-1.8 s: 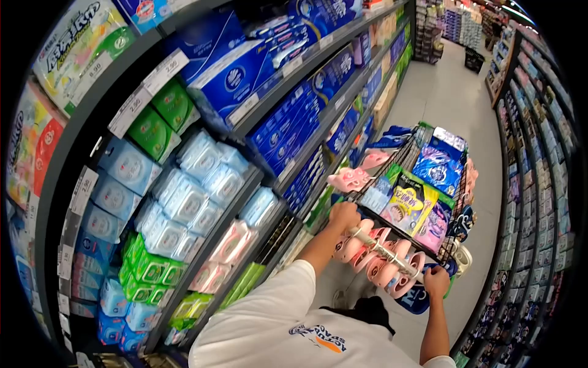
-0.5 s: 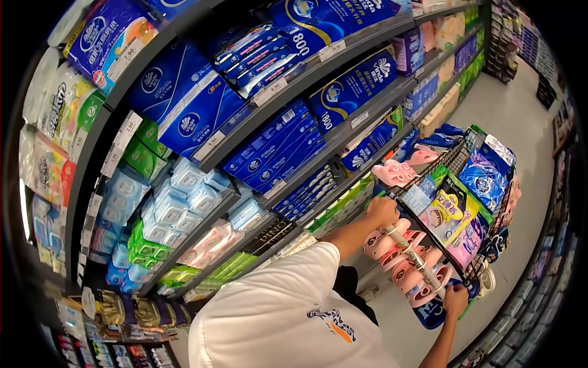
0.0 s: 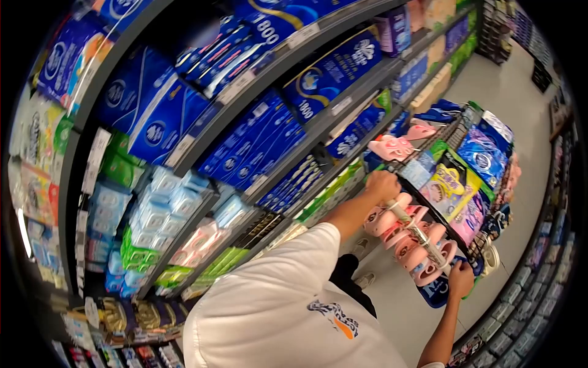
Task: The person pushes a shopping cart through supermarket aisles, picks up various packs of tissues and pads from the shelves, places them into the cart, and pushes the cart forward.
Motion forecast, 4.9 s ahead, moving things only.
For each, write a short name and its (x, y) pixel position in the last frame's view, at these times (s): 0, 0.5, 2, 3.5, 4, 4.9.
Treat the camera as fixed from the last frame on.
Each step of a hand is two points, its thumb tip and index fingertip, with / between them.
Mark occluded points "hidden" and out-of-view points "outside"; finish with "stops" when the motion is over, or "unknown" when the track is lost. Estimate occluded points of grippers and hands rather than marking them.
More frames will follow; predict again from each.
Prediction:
shopping cart: (447, 195) (450, 197) (385, 239) stops
blue Vinda tissue pack: (167, 124) (167, 124) (167, 124) (243, 151) (437, 199) (437, 203)
left hand: (396, 184)/(389, 184) (391, 183)/(384, 184) (136, 171)/(125, 162) (237, 221)/(189, 187) (420, 198)/(426, 171) (405, 229)/(414, 220)
right hand: (461, 260)/(459, 268) (458, 266)/(455, 275) (194, 143)/(204, 112) (321, 141)/(323, 125) (456, 209)/(459, 210) (420, 241)/(426, 235)

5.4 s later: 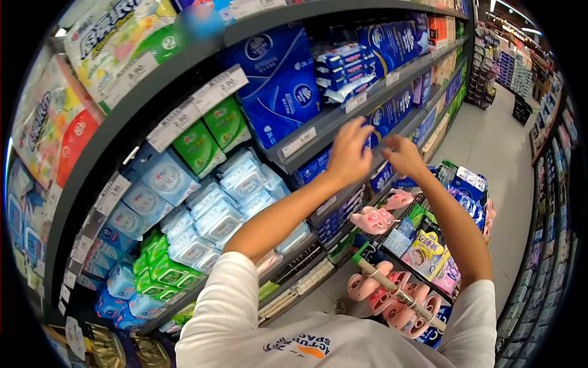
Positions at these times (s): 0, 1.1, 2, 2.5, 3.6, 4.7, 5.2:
blue Vinda tissue pack: (262, 53) (276, 58) (484, 154) (486, 191) (472, 185) (479, 188) (479, 188)
blue Vinda tissue pack: (285, 106) (285, 106) (285, 106) (285, 106) (285, 106) (282, 106) (297, 92)
left hand: (366, 148)/(369, 127) (260, 106)/(240, 84) (474, 177)/(470, 143) (477, 187)/(475, 177) (447, 190)/(447, 181) (270, 137)/(253, 120) (287, 161)/(264, 122)
right hand: (385, 152)/(388, 142) (310, 43)/(324, 38) (516, 153)/(512, 152) (500, 197)/(497, 200) (470, 197)/(474, 192) (300, 86)/(313, 80) (340, 65)/(339, 66)

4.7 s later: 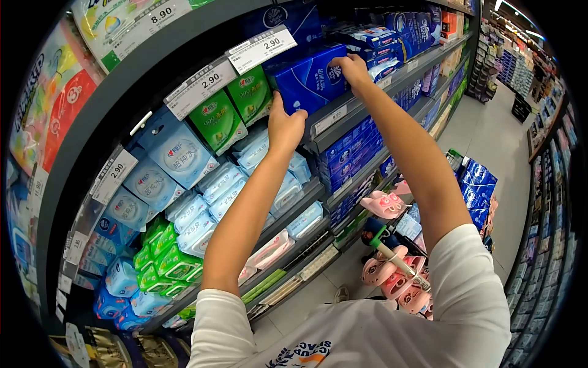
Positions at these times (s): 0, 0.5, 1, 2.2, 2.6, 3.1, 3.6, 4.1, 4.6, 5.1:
blue Vinda tissue pack: (311, 81) (338, 67) (464, 117) (496, 190) (483, 205) (468, 195) (466, 205) (470, 221) (471, 223) (476, 222)
left hand: (302, 112)/(279, 93) (330, 137)/(309, 92) (471, 149)/(465, 111) (488, 182)/(487, 172) (474, 192)/(472, 184) (454, 178)/(447, 178) (451, 193)/(448, 190) (455, 207)/(454, 204) (469, 210)/(463, 198) (468, 202)/(464, 202)
right hand: (333, 62)/(342, 58) (377, 46)/(375, 47) (520, 117)/(521, 120) (511, 195)/(508, 194) (496, 212)/(493, 213) (481, 207)/(481, 209) (477, 220)/(477, 224) (483, 233)/(482, 239) (475, 244)/(476, 241) (462, 247)/(465, 248)

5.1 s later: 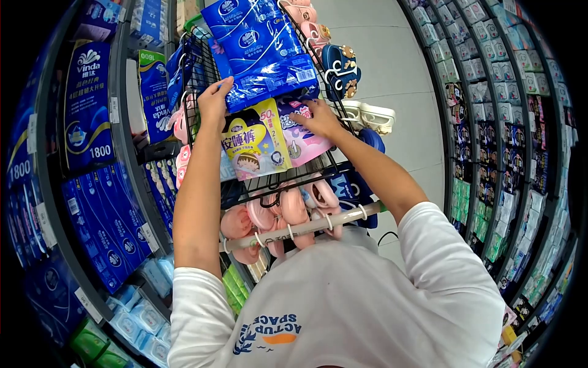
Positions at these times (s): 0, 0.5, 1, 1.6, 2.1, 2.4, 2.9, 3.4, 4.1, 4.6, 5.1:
shopping cart: (266, 124) (266, 124) (266, 124) (238, 142) (232, 139) (237, 130) (254, 78) (255, 41) (248, 2) outside outside
blue Vinda tissue pack: (271, 81) (276, 74) outside stops
left hand: (231, 78)/(232, 79) (237, 73)/(236, 75) (208, 86)/(201, 83) (214, 234)/(216, 237) (204, 218)/(209, 221) (203, 203)/(207, 206) (211, 162)/(213, 166) (201, 117)/(204, 124) (195, 57)/(197, 65) (191, 33)/(189, 40) (189, 12)/(187, 19)
right hand: (293, 118)/(306, 102) (306, 113)/(314, 111) (302, 133)/(313, 106) (358, 201)/(368, 208) (352, 173)/(362, 183) (349, 160)/(356, 170) (367, 117)/(372, 128) (365, 63)/(369, 76) outside/(343, 10) outside outside

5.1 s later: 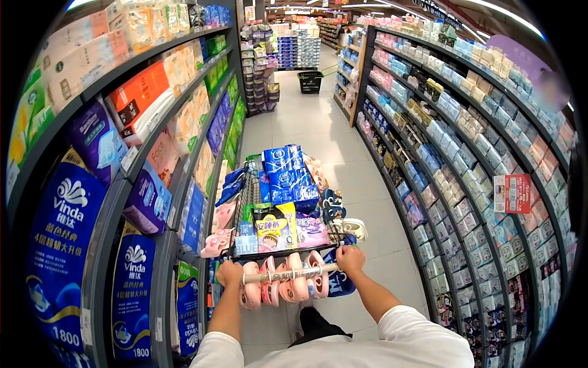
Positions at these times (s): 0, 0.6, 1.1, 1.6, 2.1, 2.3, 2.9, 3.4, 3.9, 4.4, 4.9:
shopping cart: (278, 221) (277, 201) (274, 191) (271, 182) (274, 177) stops
left hand: (235, 263)/(231, 267) (234, 237)/(231, 241) (231, 218)/(228, 221) (229, 204)/(227, 210) (243, 201)/(241, 207) (246, 200)/(244, 205) (180, 176)/(177, 175) (145, 204)/(132, 204) (143, 207)/(134, 210) (162, 212)/(144, 216) (137, 217)/(146, 214)
right hand: (340, 247)/(342, 252) (333, 223)/(335, 227) (325, 207)/(327, 212) (319, 198)/(321, 203) (326, 187)/(331, 192) (328, 187)/(333, 190) (270, 156)/(272, 156) (167, 169)/(172, 164) (144, 171)/(150, 167) (161, 164)/(168, 168) (172, 169)/(172, 175)

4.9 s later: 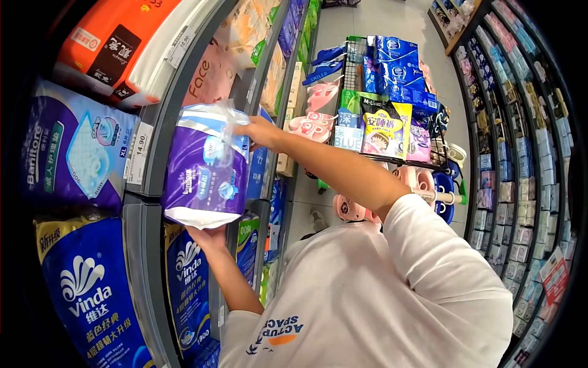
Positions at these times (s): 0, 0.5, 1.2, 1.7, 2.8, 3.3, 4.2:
purple Banitore pad pack: (208, 166) (222, 178) (293, 130) (383, 68) (369, 74) (368, 64) (375, 58)
right hand: (231, 129)/(230, 129) (247, 132)/(242, 135) (342, 114)/(330, 96) (423, 53)/(415, 44) (386, 57)/(388, 49) (381, 58)/(391, 39) (418, 91)/(423, 85)

